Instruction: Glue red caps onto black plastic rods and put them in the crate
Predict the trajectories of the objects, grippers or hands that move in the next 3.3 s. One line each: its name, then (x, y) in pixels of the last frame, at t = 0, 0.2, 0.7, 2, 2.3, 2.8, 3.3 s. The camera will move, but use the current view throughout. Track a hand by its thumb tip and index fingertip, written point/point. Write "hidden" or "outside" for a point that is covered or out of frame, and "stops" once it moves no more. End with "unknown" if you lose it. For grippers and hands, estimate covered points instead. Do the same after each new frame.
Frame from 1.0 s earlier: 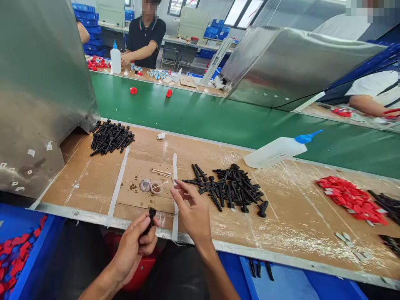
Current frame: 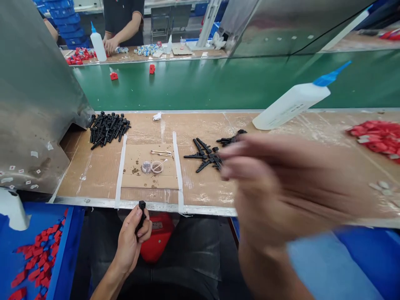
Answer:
black plastic rod: (140, 217) (143, 211) (145, 194) stops
cotton swab: (160, 163) (160, 163) (159, 165) (160, 184) (160, 184) (160, 188) (161, 187)
left hand: (141, 208)/(149, 217) (144, 201)/(152, 211) (145, 187)/(152, 194) stops
right hand: (223, 156)/(223, 141) (168, 159)/(168, 153) (161, 164)/(159, 161) (163, 184)/(160, 180) (163, 185)/(158, 180) (162, 188)/(157, 184) (163, 189)/(157, 183)

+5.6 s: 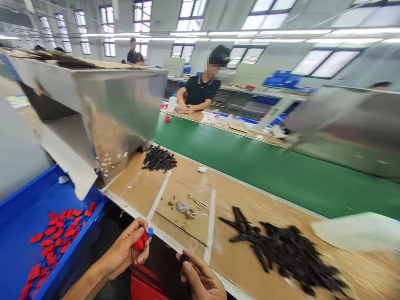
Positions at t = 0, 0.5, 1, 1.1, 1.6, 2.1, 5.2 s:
black plastic rod: (183, 262) (203, 260) (179, 263) (178, 269) hidden hidden hidden
red cap with blue end: (143, 239) (178, 241) (177, 244) (181, 245) (197, 269) (213, 285) hidden
left hand: (145, 230)/(146, 233) (184, 245)/(178, 254) (175, 242)/(178, 244) (176, 241)/(180, 245) (194, 260)/(202, 267) (197, 292)/(202, 277) (157, 259)/(159, 259)
right hand: (185, 262)/(183, 252) (203, 264)/(205, 255) (186, 256)/(187, 253) (186, 256)/(188, 253) (193, 286)/(192, 253) outside/(207, 266) (200, 296)/(202, 299)

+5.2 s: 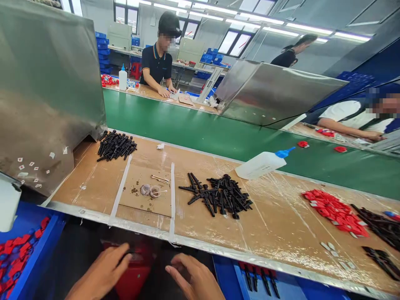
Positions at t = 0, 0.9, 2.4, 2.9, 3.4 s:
cotton swab: (160, 192) (160, 192) (157, 207) (155, 209) (155, 210)
right hand: (170, 267)/(172, 268) (177, 216)/(174, 215) (161, 211)/(159, 205) (160, 214)/(158, 207) (159, 214)/(156, 207)

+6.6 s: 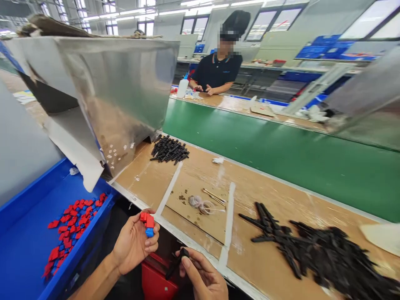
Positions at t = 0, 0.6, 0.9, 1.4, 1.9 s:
black plastic rod: (177, 262) (182, 271) (178, 269) (173, 273) (189, 266)
red cap with blue end: (148, 223) (176, 243) (178, 245) (181, 252) (212, 270)
left hand: (143, 214)/(155, 215) (177, 227)/(177, 242) (174, 228)/(178, 245) (178, 234)/(184, 249) (202, 278)/(212, 254)
right hand: (184, 258)/(183, 251) (186, 265)/(185, 260) (182, 263)/(182, 258) (176, 264)/(182, 259) (204, 290)/(204, 253)

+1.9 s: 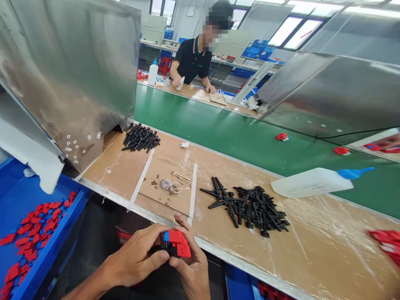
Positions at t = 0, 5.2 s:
left hand: (169, 252)/(178, 228) (174, 239)/(176, 240)
right hand: (171, 261)/(172, 229) (237, 176)/(234, 172)

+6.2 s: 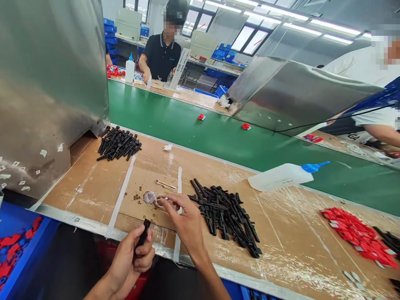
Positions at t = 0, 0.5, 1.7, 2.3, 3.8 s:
cotton swab: (164, 200) (174, 210) (160, 225) (159, 231) (163, 213)
left hand: (144, 226)/(150, 239) (144, 224)/(150, 238) (144, 224)/(149, 239) (144, 225)/(149, 240) (62, 258)/(75, 264)
right hand: (166, 201)/(163, 198) (181, 214)/(180, 209) (165, 232)/(163, 226) (165, 236)/(162, 230) unknown

